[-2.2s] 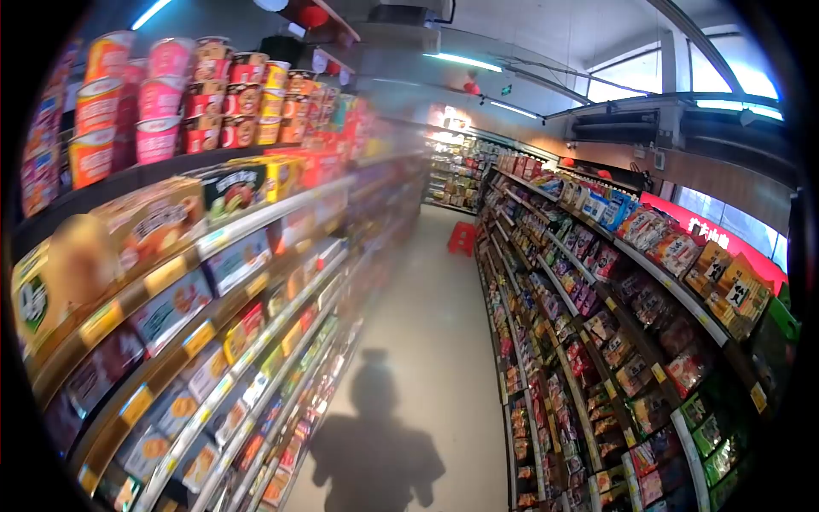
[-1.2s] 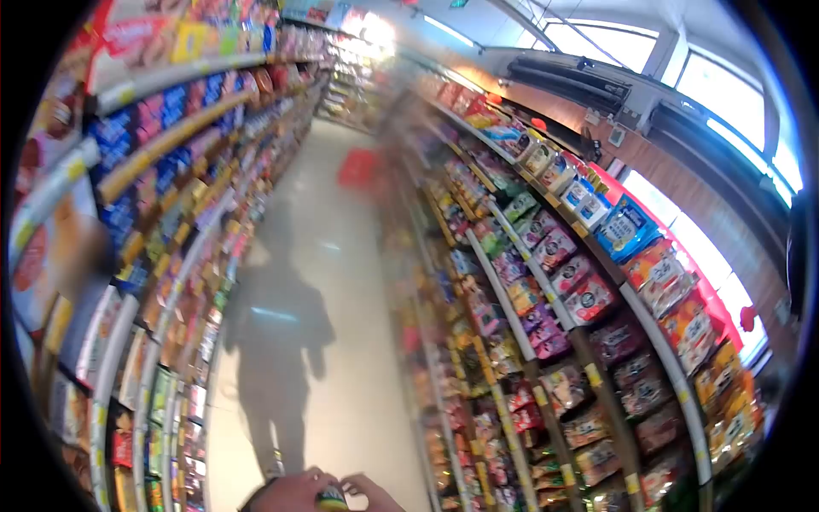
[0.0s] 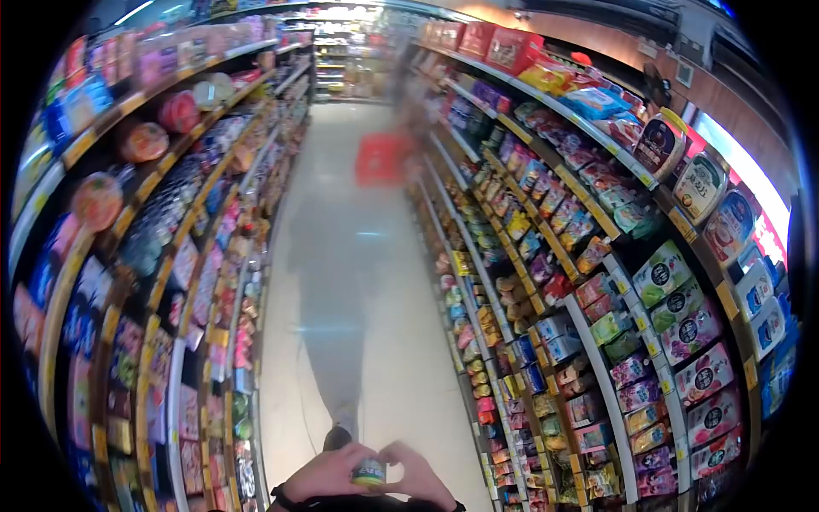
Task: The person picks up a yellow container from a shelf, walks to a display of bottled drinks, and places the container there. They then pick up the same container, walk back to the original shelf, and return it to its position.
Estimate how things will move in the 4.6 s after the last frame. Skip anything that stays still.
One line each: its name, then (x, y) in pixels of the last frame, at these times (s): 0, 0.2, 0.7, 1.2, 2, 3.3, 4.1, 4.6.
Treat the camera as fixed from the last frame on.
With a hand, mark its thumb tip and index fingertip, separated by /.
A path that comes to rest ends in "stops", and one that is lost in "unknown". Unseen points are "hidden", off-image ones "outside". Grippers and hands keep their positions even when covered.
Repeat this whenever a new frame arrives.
small jar with yellow lid: (369, 471) (398, 400) (413, 253) (402, 166) (426, 130) hidden hidden hidden
left hand: (375, 490)/(374, 457) (399, 413)/(407, 387) (414, 253)/(423, 243) (407, 169)/(404, 162) (425, 130)/(429, 128) (480, 140)/(481, 143) (458, 155)/(459, 160) (433, 199)/(431, 210)
right hand: (372, 487)/(379, 459) (394, 415)/(407, 394) (414, 263)/(422, 255) (407, 169)/(407, 164) (426, 131)/(432, 133) (475, 125)/(484, 131) (455, 148)/(457, 154) (432, 196)/(429, 204)

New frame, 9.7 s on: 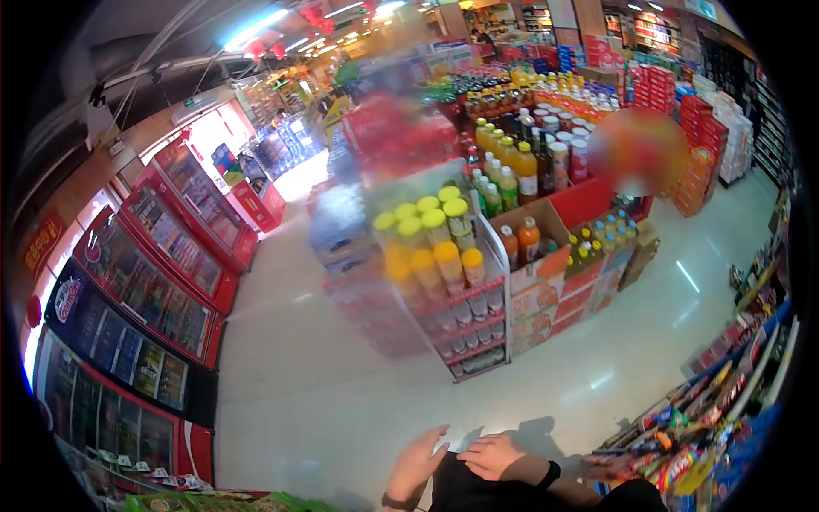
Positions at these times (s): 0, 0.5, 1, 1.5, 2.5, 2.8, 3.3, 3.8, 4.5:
small jar with yellow lid: (412, 233) (412, 233) (412, 233) (408, 235) (345, 416) (369, 509) outside hidden hidden
left hand: (448, 446)/(446, 426) (412, 298)/(413, 287) (411, 243)/(394, 234) (419, 234)/(394, 230) (352, 403)/(332, 429) (366, 499)/outside outside unknown
right hand: (469, 465)/(463, 458) (440, 312)/(441, 307) (428, 256)/(422, 241) (437, 258)/(424, 248) (352, 387)/(332, 383) (363, 486)/(345, 493) outside unknown

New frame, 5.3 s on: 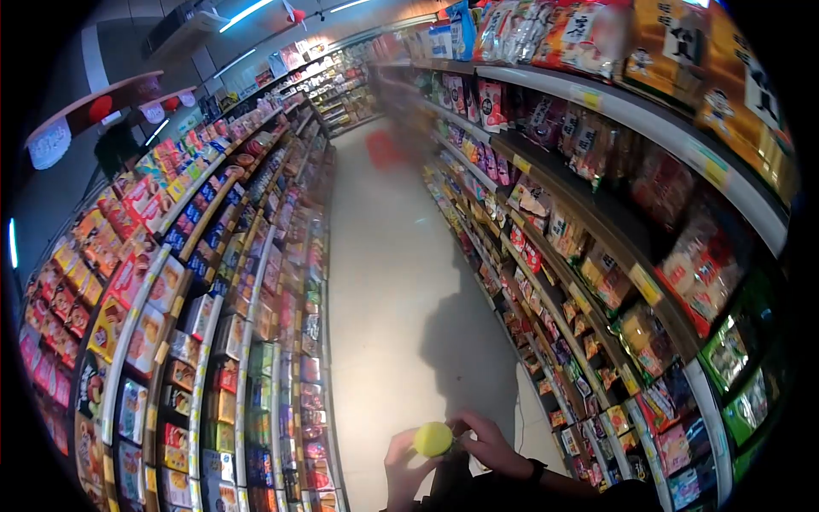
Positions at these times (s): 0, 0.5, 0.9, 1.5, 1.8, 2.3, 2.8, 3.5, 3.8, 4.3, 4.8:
small jar with yellow lid: (434, 442) (380, 287) (360, 243) (346, 175) (340, 165) (342, 148) (344, 130) (362, 110) (376, 102) (395, 92) hidden
left hand: (445, 455)/(424, 433) (384, 294)/(372, 284) (359, 242)/(351, 239) (347, 175)/(343, 175) (339, 163)/(336, 163) (341, 146)/(340, 147) (344, 130)/(343, 130) (361, 111)/(362, 110) (374, 104)/(376, 101) (393, 94)/(397, 90) (407, 99)/(410, 99)
right hand: (454, 439)/(448, 424) (411, 270)/(414, 258) (370, 243)/(368, 242) (362, 178)/(362, 176) (350, 164)/(350, 163) (346, 149)/(347, 149) (355, 125)/(359, 121) (360, 111)/(366, 110) (374, 104)/(379, 102) (390, 96)/(395, 92) (396, 95)/(401, 92)

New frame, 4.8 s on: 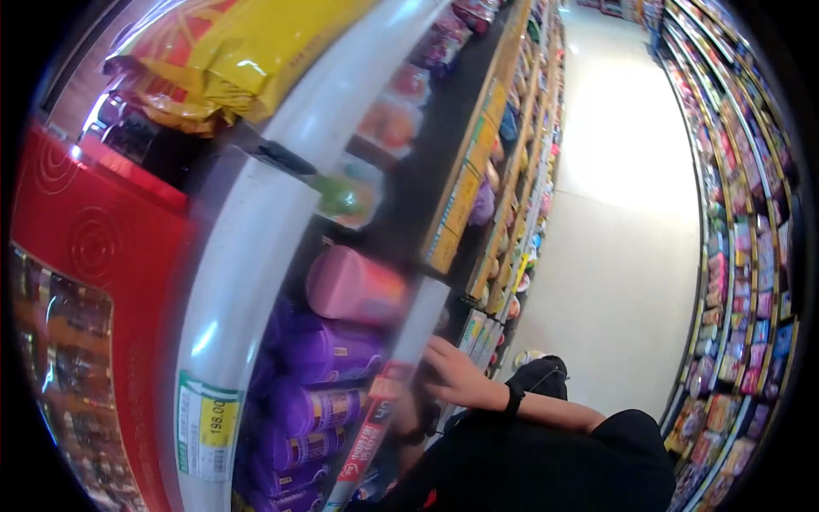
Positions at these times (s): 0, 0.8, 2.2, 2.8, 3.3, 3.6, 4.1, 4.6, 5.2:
left hand: (398, 370)/(389, 363) (402, 358)/(397, 348) (610, 222)/(599, 215) (637, 112)/(634, 110) (626, 45)/(623, 45) (612, 24)/(610, 25) (615, 10)/(614, 11) outside outside
right hand: (429, 382)/(412, 345) (419, 368)/(414, 350) (631, 241)/(629, 238) (668, 148)/(667, 150) (651, 67)/(651, 68) (639, 47)/(639, 48) (636, 25)/(638, 26) (628, 10)/(629, 11) outside

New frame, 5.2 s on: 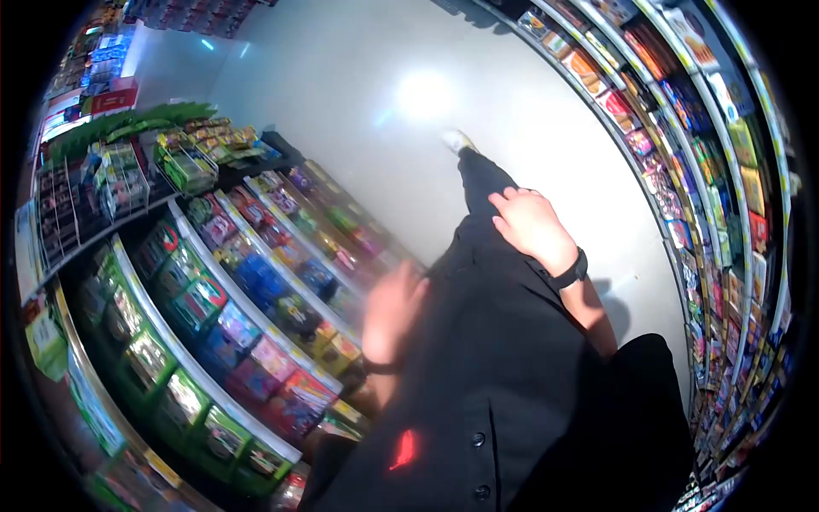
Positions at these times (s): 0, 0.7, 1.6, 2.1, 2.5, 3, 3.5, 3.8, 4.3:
left hand: (426, 283)/(411, 259) (222, 42)/(223, 40) outside outside unknown
right hand: (499, 220)/(497, 202) outside outside outside unknown

